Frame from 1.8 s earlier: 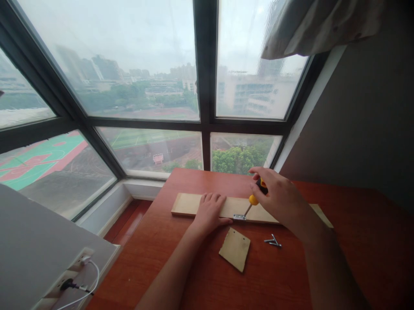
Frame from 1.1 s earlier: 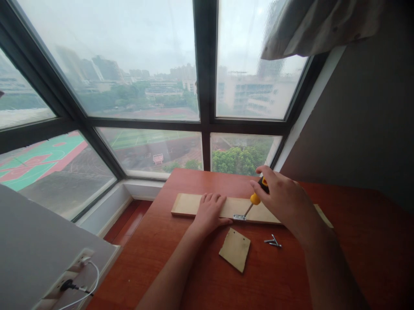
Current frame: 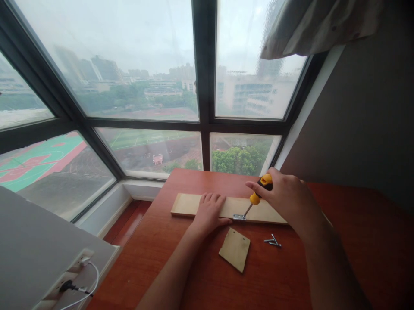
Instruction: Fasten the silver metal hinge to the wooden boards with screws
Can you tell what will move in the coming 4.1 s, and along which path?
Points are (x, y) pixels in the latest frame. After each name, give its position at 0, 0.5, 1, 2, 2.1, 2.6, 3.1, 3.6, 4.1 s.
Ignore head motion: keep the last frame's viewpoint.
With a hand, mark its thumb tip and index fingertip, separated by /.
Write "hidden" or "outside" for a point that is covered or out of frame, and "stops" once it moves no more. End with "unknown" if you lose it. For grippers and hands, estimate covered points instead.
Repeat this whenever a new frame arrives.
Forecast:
right hand: (249, 183)/(267, 186) (253, 186)/(263, 184) (256, 189)/(253, 180) (253, 186)/(255, 177) (253, 182)/(258, 179) (254, 184)/(255, 180) (257, 183)/(256, 176) (256, 185)/(253, 177) (254, 189)/(247, 176)

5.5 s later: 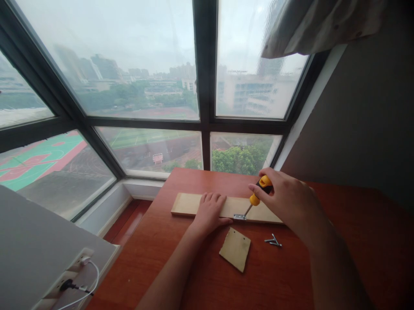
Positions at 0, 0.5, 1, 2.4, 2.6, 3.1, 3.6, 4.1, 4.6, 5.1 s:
right hand: (254, 185)/(260, 179) (252, 185)/(269, 189) (256, 190)/(253, 174) (256, 186)/(260, 178) (254, 185)/(262, 181) (256, 187)/(255, 177) (254, 184)/(252, 173) (255, 183)/(253, 172) (253, 181)/(260, 170) (253, 187)/(253, 170)

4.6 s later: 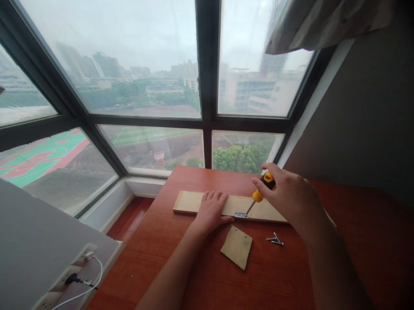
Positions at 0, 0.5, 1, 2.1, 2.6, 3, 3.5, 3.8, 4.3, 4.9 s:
left hand: (233, 221)/(229, 196) (234, 221)/(229, 197) (234, 221)/(229, 197) (244, 215)/(247, 216) stops
right hand: (256, 180)/(262, 169) (255, 185)/(256, 169) (254, 185)/(256, 164) (254, 186)/(256, 175) (259, 190)/(249, 170) (257, 186)/(251, 170) (259, 187)/(253, 168) (254, 181)/(258, 172) (254, 184)/(257, 174) (266, 180)/(263, 163)

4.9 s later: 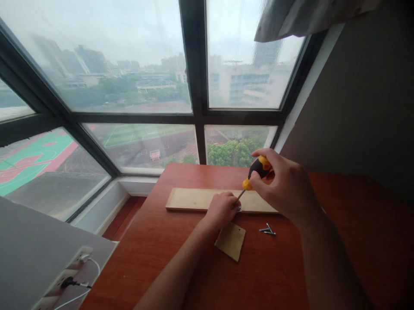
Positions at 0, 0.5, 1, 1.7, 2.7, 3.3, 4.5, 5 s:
yellow and black screwdriver: (252, 178) (252, 183) (251, 184) stops
right hand: (256, 173)/(253, 156) (254, 174)/(252, 162) (249, 174)/(253, 167) (239, 176)/(253, 173) (251, 179)/(245, 164) (250, 181)/(245, 164) (248, 176)/(255, 165) (256, 181)/(256, 176)

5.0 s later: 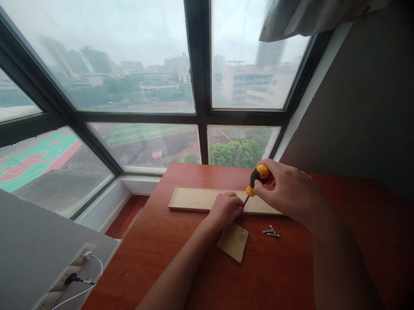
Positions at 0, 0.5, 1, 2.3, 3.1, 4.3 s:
yellow and black screwdriver: (253, 186) (255, 187) (253, 188) (257, 180) (299, 201) (304, 215)
silver metal hinge: hidden hidden hidden (242, 209) (257, 235) (254, 229)
left hand: (241, 210)/(243, 209) (242, 211)/(243, 210) (242, 210)/(243, 210) (246, 208)/(245, 207) (256, 227)/(260, 227) (250, 224)/(257, 225)
right hand: (259, 182)/(260, 177) (249, 178)/(266, 178) (248, 178)/(257, 169) (258, 176)/(257, 159) (311, 186)/(314, 184) (320, 192)/(314, 191)

